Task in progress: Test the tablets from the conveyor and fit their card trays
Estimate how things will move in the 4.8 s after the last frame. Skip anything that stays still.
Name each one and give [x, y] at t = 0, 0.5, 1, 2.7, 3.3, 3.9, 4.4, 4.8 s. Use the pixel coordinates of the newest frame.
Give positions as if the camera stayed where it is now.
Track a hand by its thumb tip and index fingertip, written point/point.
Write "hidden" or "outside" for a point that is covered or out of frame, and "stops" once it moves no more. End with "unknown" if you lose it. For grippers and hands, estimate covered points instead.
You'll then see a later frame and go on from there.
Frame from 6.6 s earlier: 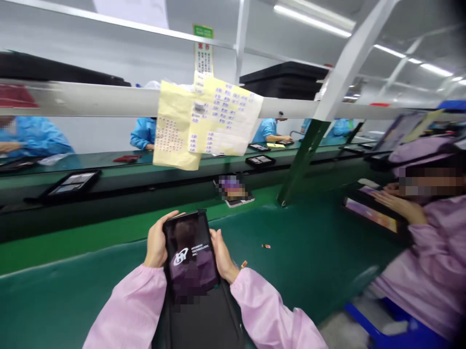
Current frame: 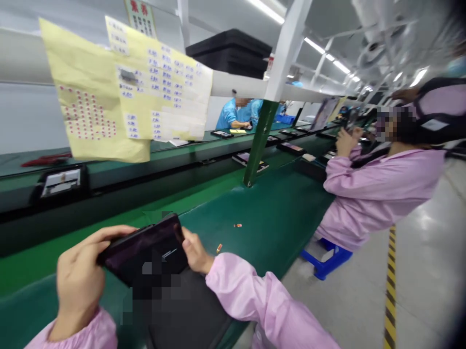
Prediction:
black tablet with colourful screen: [146, 257] [148, 265] [145, 268] [159, 235] [163, 257] [156, 256] stops
small orange test card: [219, 248] [217, 250] [203, 235] hidden hidden [215, 242] stops
left hand: [110, 239]/[132, 235] [135, 236]/[149, 236] [142, 235]/[146, 234] [134, 227]/[159, 227] [120, 237]/[141, 236] [117, 235]/[137, 237] [115, 236]/[143, 231] [115, 235]/[143, 231]
right hand: [181, 234]/[171, 236] [221, 247]/[221, 246] [206, 229]/[210, 228] unknown

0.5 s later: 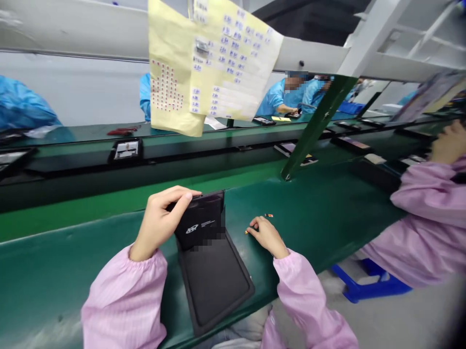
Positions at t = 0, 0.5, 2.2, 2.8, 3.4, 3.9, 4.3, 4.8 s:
black tablet with colourful screen: [199, 221] [197, 223] [197, 205] [200, 222] [196, 220] stops
small orange test card: [248, 231] [241, 212] hidden hidden [250, 223] stops
left hand: [193, 195]/[200, 199] [197, 196]/[199, 197] [179, 194]/[198, 198] [171, 197]/[185, 201] [170, 195]/[184, 201] [169, 195]/[188, 197] stops
right hand: [251, 229]/[251, 229] [244, 208]/[247, 208] unknown

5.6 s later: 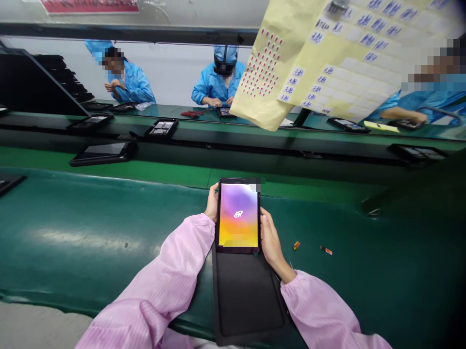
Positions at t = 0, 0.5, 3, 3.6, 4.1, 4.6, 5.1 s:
black tablet with colourful screen: [238, 215] [239, 216] hidden [244, 218] [246, 221] [252, 228] [254, 241]
film-covered tablet on black tray: [104, 153] [104, 153] hidden [118, 219] [115, 224] stops
small orange test card: [296, 245] [296, 245] [296, 245] [296, 245] [296, 245] [296, 245] [301, 233]

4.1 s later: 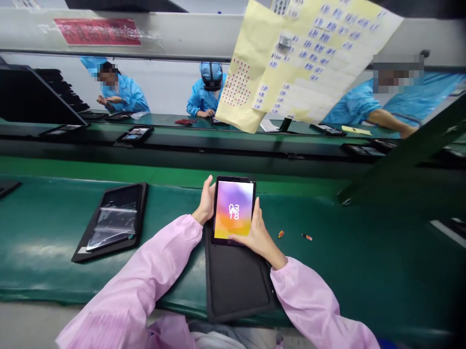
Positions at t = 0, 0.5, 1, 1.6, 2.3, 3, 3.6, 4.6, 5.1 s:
black tablet with colourful screen: [234, 211] [237, 213] [236, 219] [230, 224] [232, 224] [233, 209] [233, 210] [230, 216] [230, 216]
small orange test card: [281, 234] [281, 234] [281, 218] [231, 191] [230, 194] [227, 174] [228, 175] [228, 183] [229, 187]
left hand: [212, 175]/[231, 182] [231, 173]/[236, 178] [242, 185]/[240, 187] [226, 191]/[227, 189] [225, 193]/[227, 194] [224, 167]/[225, 169] [225, 168]/[226, 170] [229, 182]/[230, 182] [225, 181]/[228, 182]
right hand: [231, 232]/[257, 197] [283, 218]/[285, 214] [283, 214]/[287, 217] [233, 194]/[236, 198] [232, 197]/[233, 205] [260, 195]/[255, 188] [257, 194]/[258, 184] [231, 186]/[231, 190] [231, 188]/[231, 191]

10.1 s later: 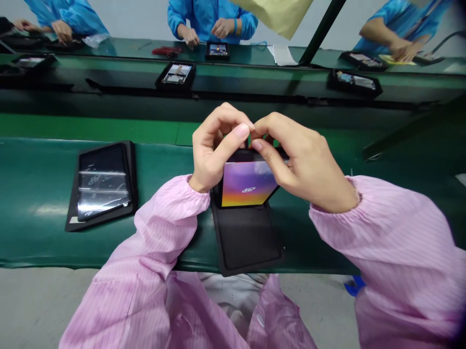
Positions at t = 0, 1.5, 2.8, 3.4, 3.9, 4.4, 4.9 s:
black tablet with colourful screen: [248, 182] [253, 185] [240, 170] [239, 171] [239, 171] [239, 170] [244, 184]
small orange test card: [250, 141] [258, 143] hidden [295, 202] [295, 202] [295, 202] hidden
left hand: [246, 129]/[250, 134] [247, 128]/[252, 134] [209, 119]/[243, 134] [210, 120]/[240, 135] [209, 119]/[243, 134] [213, 122]/[239, 136] [221, 136]/[240, 150]
right hand: [254, 141]/[248, 147] [258, 148]/[256, 139] [263, 187]/[270, 165] [218, 215]/[230, 182] [219, 226]/[230, 192] [234, 218]/[238, 193] [267, 200]/[267, 179]

